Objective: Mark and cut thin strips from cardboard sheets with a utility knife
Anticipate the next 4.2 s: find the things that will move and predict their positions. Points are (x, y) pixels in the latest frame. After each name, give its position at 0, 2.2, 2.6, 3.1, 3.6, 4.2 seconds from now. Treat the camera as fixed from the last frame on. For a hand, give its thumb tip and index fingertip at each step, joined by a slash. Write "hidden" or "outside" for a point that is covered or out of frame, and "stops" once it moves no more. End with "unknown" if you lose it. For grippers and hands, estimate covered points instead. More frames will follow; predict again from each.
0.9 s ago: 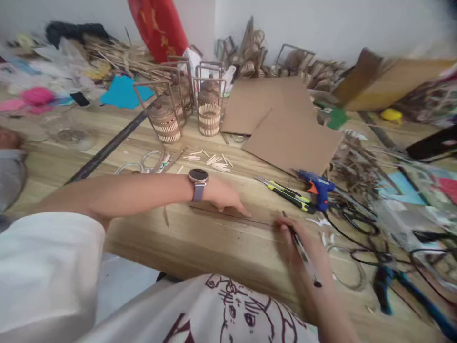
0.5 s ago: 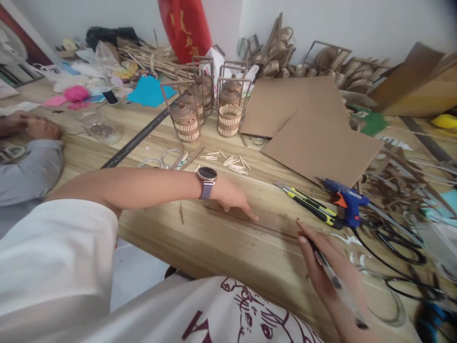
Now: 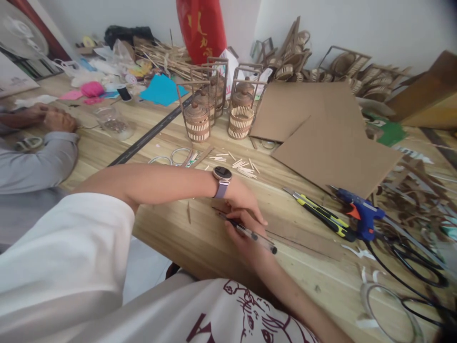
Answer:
black and clear pen: (247, 232) (336, 262) (310, 219) (270, 178) stops
white and green cardboard straightedge: (284, 231) (278, 202) (275, 197) (280, 203) stops
brown cardboard strip: (278, 242) (290, 237) (283, 238) (280, 252) (280, 250) (286, 241)
yellow and black utility knife: (323, 214) (323, 214) (323, 214) (326, 207) (348, 207) (391, 291)
left hand: (254, 218)/(254, 216) (246, 227)/(245, 232) (247, 231)/(255, 230) (247, 243)/(253, 244) (244, 241)/(254, 243) (251, 236)/(258, 236)
right hand: (230, 221)/(227, 220) (313, 233)/(307, 235) (312, 205)/(308, 203) (311, 207)/(310, 204) (320, 215)/(316, 207) (337, 264)/(329, 268)

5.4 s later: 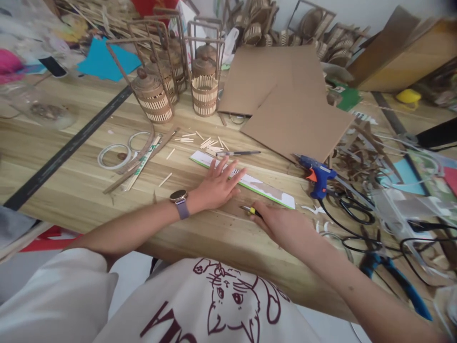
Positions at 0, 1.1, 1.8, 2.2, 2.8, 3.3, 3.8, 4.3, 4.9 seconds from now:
brown cardboard strip: (234, 202) (231, 209) stops
yellow and black utility knife: (258, 214) (244, 212) (239, 209) (241, 208) (245, 209) (245, 210) (246, 211) (248, 213) (252, 214)
right hand: (252, 217)/(257, 216) (248, 215)/(248, 214) (263, 213)/(249, 212) (263, 213)/(251, 213) (264, 217)/(252, 216) (262, 216)/(253, 216) (258, 216)/(255, 215) (258, 218)/(256, 215) (260, 219)/(259, 218)

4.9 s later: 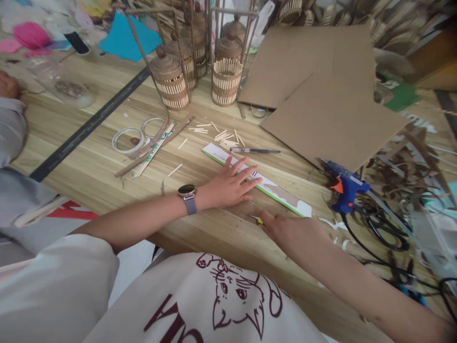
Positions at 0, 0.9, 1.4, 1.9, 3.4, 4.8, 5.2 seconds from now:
yellow and black utility knife: (266, 224) (275, 229) (284, 235) hidden hidden (297, 244) (320, 247)
right hand: (270, 225)/(268, 222) (282, 230)/(276, 225) (292, 234)/(278, 223) unknown

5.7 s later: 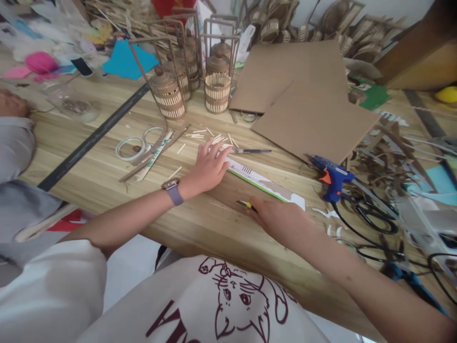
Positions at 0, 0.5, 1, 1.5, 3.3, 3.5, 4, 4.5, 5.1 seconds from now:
brown cardboard strip: (231, 193) (232, 197) (231, 198) (231, 199) (244, 206) (243, 205) (242, 204) (242, 205) (272, 218)
yellow and black utility knife: (256, 209) (244, 203) (242, 202) (243, 205) (301, 241) (303, 242) stops
left hand: (228, 162)/(233, 149) (235, 177)/(239, 161) (236, 178)/(240, 162) (235, 176)/(239, 162) (232, 177)/(237, 163) (232, 177)/(237, 163) (232, 177)/(237, 163) (233, 178)/(237, 164) (271, 228)/(269, 222)
right hand: (251, 210)/(256, 210) (240, 204)/(245, 205) (255, 204)/(245, 204) (261, 206)/(249, 207) (307, 238)/(305, 239) (306, 240)/(305, 241) (304, 240)/(297, 235) (305, 240)/(297, 234) (328, 238)/(309, 236)

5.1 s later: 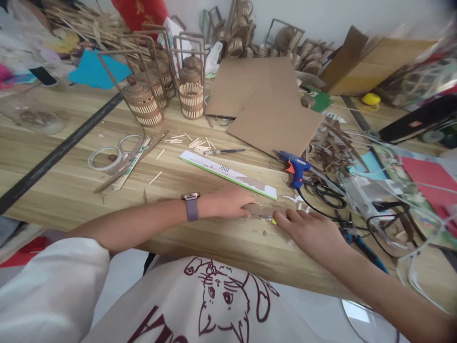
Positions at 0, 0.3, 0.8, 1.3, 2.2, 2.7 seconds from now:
brown cardboard strip: (250, 209) (241, 177) (224, 210) (223, 210) (221, 206) (219, 205)
yellow and black utility knife: (280, 225) (304, 214) (258, 208) (234, 207) (227, 200) (233, 209)
left hand: (250, 218)/(248, 213) (240, 182)/(231, 180) (194, 183)/(191, 181) (224, 179)/(226, 168) (225, 175)/(225, 158) (225, 175)/(227, 158)
right hand: (295, 218)/(282, 220) (306, 207)/(295, 203) (251, 209)/(258, 209) (229, 209)/(234, 211) (229, 202)/(229, 204) (236, 212)/(235, 212)

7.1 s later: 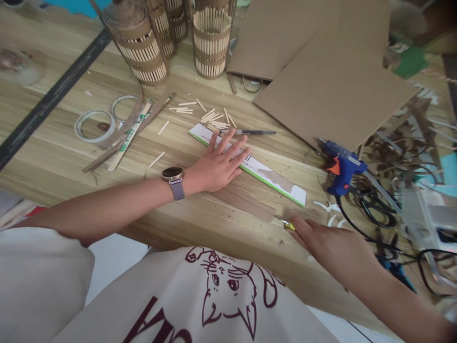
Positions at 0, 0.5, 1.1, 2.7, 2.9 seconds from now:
brown cardboard strip: (233, 196) (231, 195) (224, 192) (230, 193) (230, 193)
yellow and black utility knife: (297, 230) (274, 209) (235, 191) hidden hidden
left hand: (239, 171)/(253, 152) (237, 160)/(248, 143) (229, 147)/(240, 133) (226, 151)/(238, 135) (227, 150)/(236, 135)
right hand: (297, 225)/(303, 233) (266, 209)/(276, 210) (231, 192)/(240, 195) unknown

